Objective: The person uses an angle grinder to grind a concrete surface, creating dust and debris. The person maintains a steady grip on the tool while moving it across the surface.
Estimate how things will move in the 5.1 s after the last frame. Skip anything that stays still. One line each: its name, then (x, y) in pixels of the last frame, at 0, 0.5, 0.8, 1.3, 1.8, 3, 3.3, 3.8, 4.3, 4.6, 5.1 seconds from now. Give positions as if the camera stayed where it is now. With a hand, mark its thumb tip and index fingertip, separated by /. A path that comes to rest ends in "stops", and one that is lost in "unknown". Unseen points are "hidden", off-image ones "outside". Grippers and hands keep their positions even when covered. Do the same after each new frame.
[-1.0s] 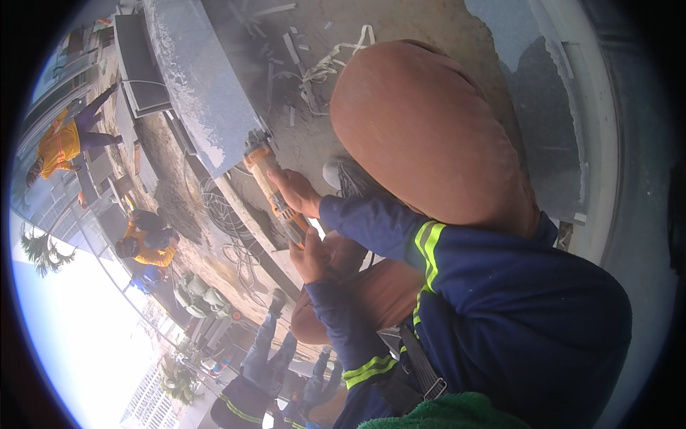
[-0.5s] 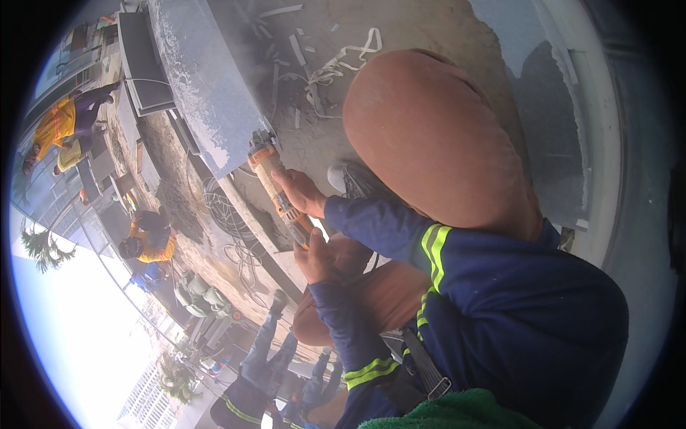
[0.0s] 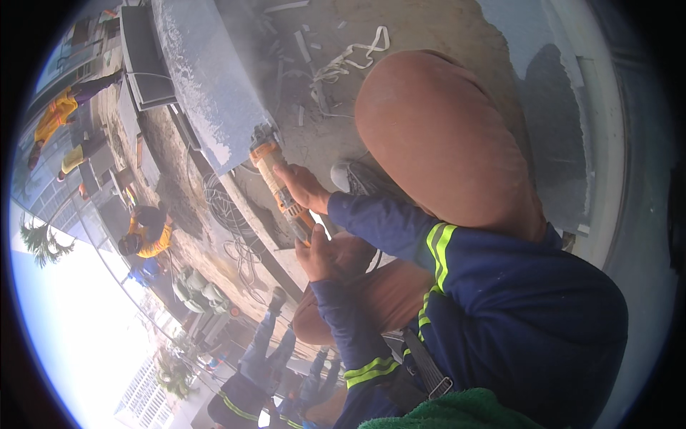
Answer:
orange angle grinder: (279, 179) (273, 179) (273, 177) (271, 172) (266, 166) (269, 171) (271, 179) (268, 169) stops
left hand: (315, 225)/(311, 225) (313, 225)/(308, 227) (311, 222)/(307, 225) (310, 219)/(307, 218) (303, 211)/(303, 212) (307, 217)/(304, 217) (310, 225)/(307, 224) (304, 215)/(304, 217) (303, 218)/(302, 218) stops
right hand: (276, 167)/(280, 179) (272, 167)/(274, 180) (271, 164)/(275, 175) (270, 160)/(273, 172) (265, 152)/(265, 165) (268, 157)/(269, 171) stops

